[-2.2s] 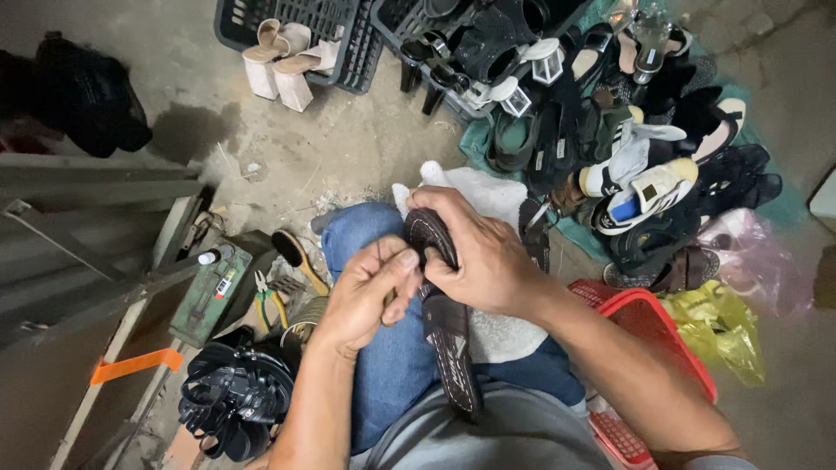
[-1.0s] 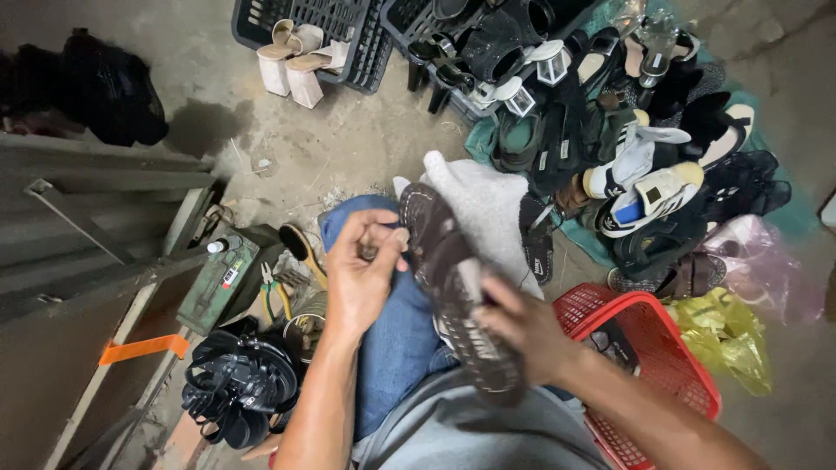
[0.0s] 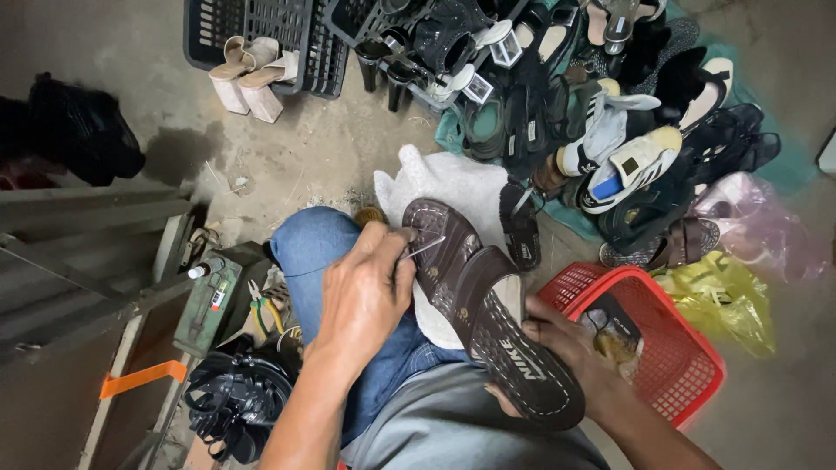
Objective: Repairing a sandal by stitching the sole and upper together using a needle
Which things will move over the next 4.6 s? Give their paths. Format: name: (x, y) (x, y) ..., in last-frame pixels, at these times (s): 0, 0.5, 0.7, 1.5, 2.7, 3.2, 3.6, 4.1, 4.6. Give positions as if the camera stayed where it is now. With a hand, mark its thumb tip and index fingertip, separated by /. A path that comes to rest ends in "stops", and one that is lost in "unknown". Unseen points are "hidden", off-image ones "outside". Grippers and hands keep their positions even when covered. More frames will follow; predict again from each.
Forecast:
brown Nike slide sandal: (486, 308) (487, 308) (481, 311) (407, 311) (394, 312) (399, 306) (458, 309) (515, 259) (514, 246)
stitching awl needle: (418, 251) (422, 246) (370, 270) hidden (364, 270) (372, 271) (368, 286) (409, 299) (400, 276)
thin black thread: hidden hidden hidden hidden hidden (399, 248) (380, 254) (356, 261) (329, 268)
left hand: (406, 259)/(411, 235) (417, 251)/(414, 242) (395, 273)/(398, 279) (103, 443)/(69, 439) (347, 278)/(363, 248) (357, 280)/(370, 250) (402, 287)/(390, 266) (442, 295)/(442, 274) (394, 326)/(392, 280)
right hand: (491, 382)/(511, 348) (492, 384)/(516, 341) (488, 387)/(522, 336) (449, 360)/(424, 352) (535, 251)/(522, 287) (495, 331)/(483, 297) (464, 351)/(466, 306) (531, 264)/(528, 248) (534, 247)/(528, 225)

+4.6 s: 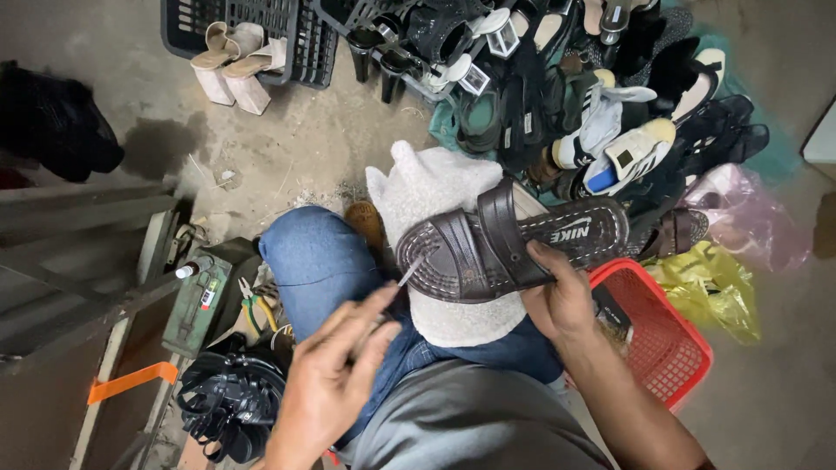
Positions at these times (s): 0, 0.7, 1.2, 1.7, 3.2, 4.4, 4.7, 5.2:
brown Nike slide sandal: (512, 245) (514, 246) (517, 246) (483, 351) (391, 355) (395, 340) (395, 333) (400, 331)
stitching awl needle: (400, 283) (419, 289) (415, 288) (380, 301) (323, 316) (377, 267) (378, 264) (348, 287)
thin black thread: (320, 277) (320, 277) (320, 277) (320, 277) (320, 277) (393, 270) (392, 267) hidden
left hand: (394, 335)/(391, 288) (430, 313)/(436, 273) (427, 310)/(432, 269) (394, 299)/(418, 270) (341, 307)/(356, 297) (348, 291)/(345, 305) (353, 288)/(350, 301) (364, 294)/(335, 292)
right hand: (532, 247)/(525, 224) (536, 244)/(527, 221) (535, 253)/(528, 224) (485, 355)/(464, 287) (422, 347)/(388, 328) (405, 274)/(388, 260) (417, 271)/(381, 231) (418, 258)/(343, 261)

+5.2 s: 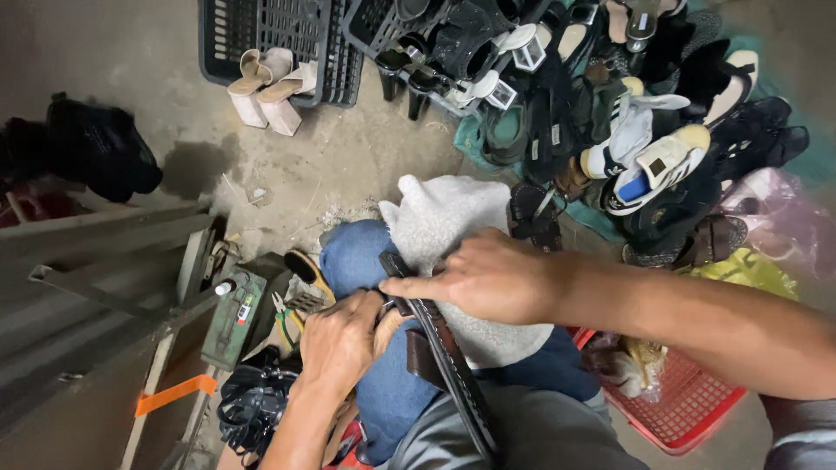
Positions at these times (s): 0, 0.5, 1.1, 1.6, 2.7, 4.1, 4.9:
brown Nike slide sandal: (441, 350) (440, 355) (441, 343) (436, 355) (429, 344) (473, 336) (468, 323)
stitching awl needle: (388, 305) (361, 317) (343, 317) (349, 315) (374, 294) (376, 321) (407, 293)
left hand: (405, 313)/(375, 311) (388, 321)/(338, 333) (362, 324)/(325, 349) (363, 319)/(338, 335) (407, 281)/(401, 273) (392, 313)/(398, 300) (391, 304)/(393, 273)
right hand: (458, 278)/(385, 281) (440, 276)/(405, 283) (485, 324)/(469, 323) (379, 306)/(369, 280) (378, 269)/(386, 263) (512, 345)/(512, 358) (512, 397)/(513, 341)

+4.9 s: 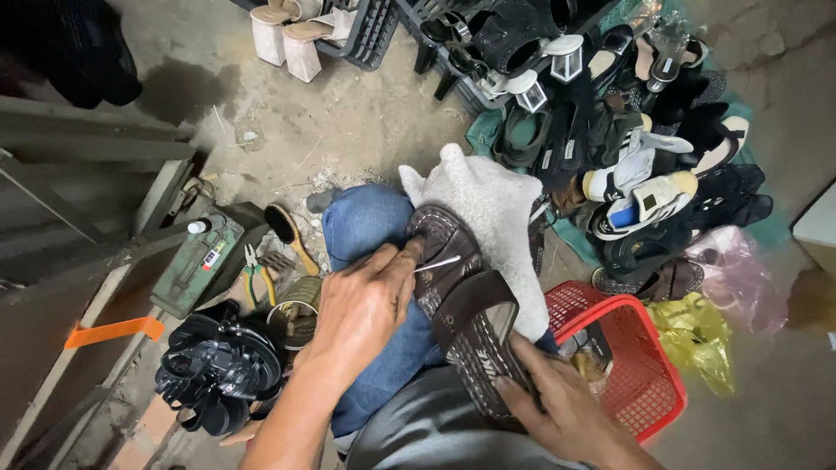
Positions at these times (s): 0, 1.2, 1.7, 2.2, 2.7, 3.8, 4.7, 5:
brown Nike slide sandal: (470, 311) (447, 322) (447, 322) (447, 322) (447, 322) (495, 322) (538, 310) (539, 310)
stitching awl needle: (428, 266) (80, 368) (244, 283) (421, 274) (404, 274) (440, 318) (460, 288) (462, 285)
thin black thread: hidden hidden (369, 290) hidden hidden (393, 282) stops
left hand: (409, 274)/(418, 243) (121, 356)/(106, 359) (276, 301)/(271, 289) (403, 286)/(419, 261) (400, 286)/(407, 257) (449, 341)/(457, 297) (456, 303)/(466, 270) (458, 305)/(468, 268)
right hand: (503, 388)/(510, 336) (508, 334)/(516, 294) (717, 336)/(674, 370) (511, 320)/(498, 305) (485, 357)/(494, 302) (474, 383)/(518, 316) (533, 372)/(590, 307) (534, 371)/(592, 309)

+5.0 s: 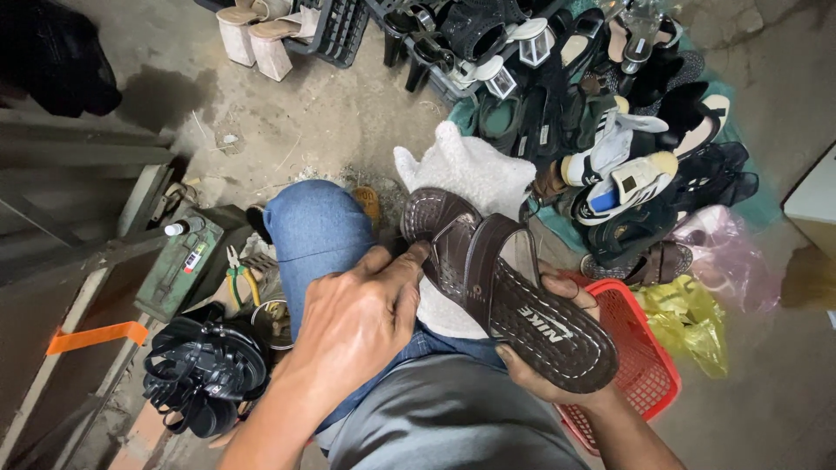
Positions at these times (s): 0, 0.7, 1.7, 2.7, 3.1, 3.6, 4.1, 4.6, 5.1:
brown Nike slide sandal: (504, 287) (509, 272) (433, 293) (414, 316) (396, 322) (389, 324) (393, 321) (402, 316) (406, 311)
stitching awl needle: (418, 262) (424, 259) (348, 258) (370, 257) (361, 261) (390, 257) (396, 251) (366, 260) (321, 283)
thin black thread: (332, 256) (332, 256) (332, 256) (332, 256) (332, 256) (332, 256) (422, 246) (390, 248) (363, 250)
left hand: (413, 282)/(425, 246) (426, 285)/(435, 245) (347, 271)/(362, 253) (359, 276)/(371, 249) (357, 274)/(366, 271) (362, 274)/(348, 292) (372, 273)/(362, 272) (381, 269)/(357, 272) (344, 290)/(290, 307)
right hand: (504, 350)/(559, 284) (501, 322)/(501, 288) (466, 309)/(422, 273) (451, 309)/(421, 277) (442, 325)/(426, 309) (437, 252)/(437, 251) (426, 260)/(416, 244) (448, 251)/(379, 226) (427, 252)/(375, 232)

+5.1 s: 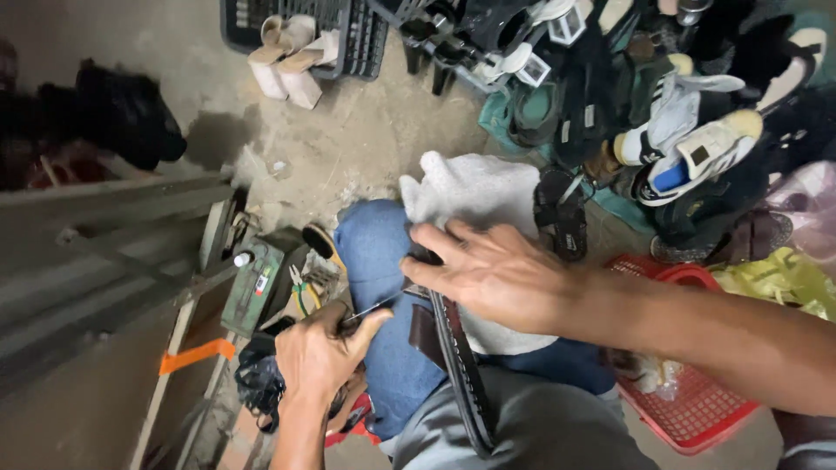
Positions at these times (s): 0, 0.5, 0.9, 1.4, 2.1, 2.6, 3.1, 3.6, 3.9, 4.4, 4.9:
brown Nike slide sandal: (447, 339) (444, 333) (425, 361) (443, 343) (449, 344) (444, 337) (456, 318) (470, 316) (486, 306) (482, 297) (463, 298)
stitching awl needle: (366, 312) (361, 320) (361, 323) (370, 320) (384, 307) (388, 326) (423, 349) (382, 335) (415, 305) (407, 297) (398, 320)
thin black thread: (404, 279) (388, 279) (373, 285) (369, 288) (357, 290) (375, 281) (368, 289) (351, 291) stops
left hand: (387, 318)/(341, 337) (377, 322)/(352, 332) (378, 319)/(359, 336) (384, 316)/(363, 336) (419, 291)/(419, 284) (414, 320)/(410, 347) (439, 345)/(459, 342) (409, 319)/(386, 272) (438, 301)/(421, 249) (407, 302)/(426, 273) (417, 322)/(437, 309)
right hand: (462, 279)/(408, 264) (482, 310)/(468, 294) (402, 322)/(394, 292) (404, 290)/(420, 296) (410, 284)/(416, 286) (442, 324)/(410, 262) (459, 322)/(446, 307) (507, 328)/(511, 335) (498, 335)/(497, 302) (483, 321)/(473, 281) (460, 334)/(458, 334)

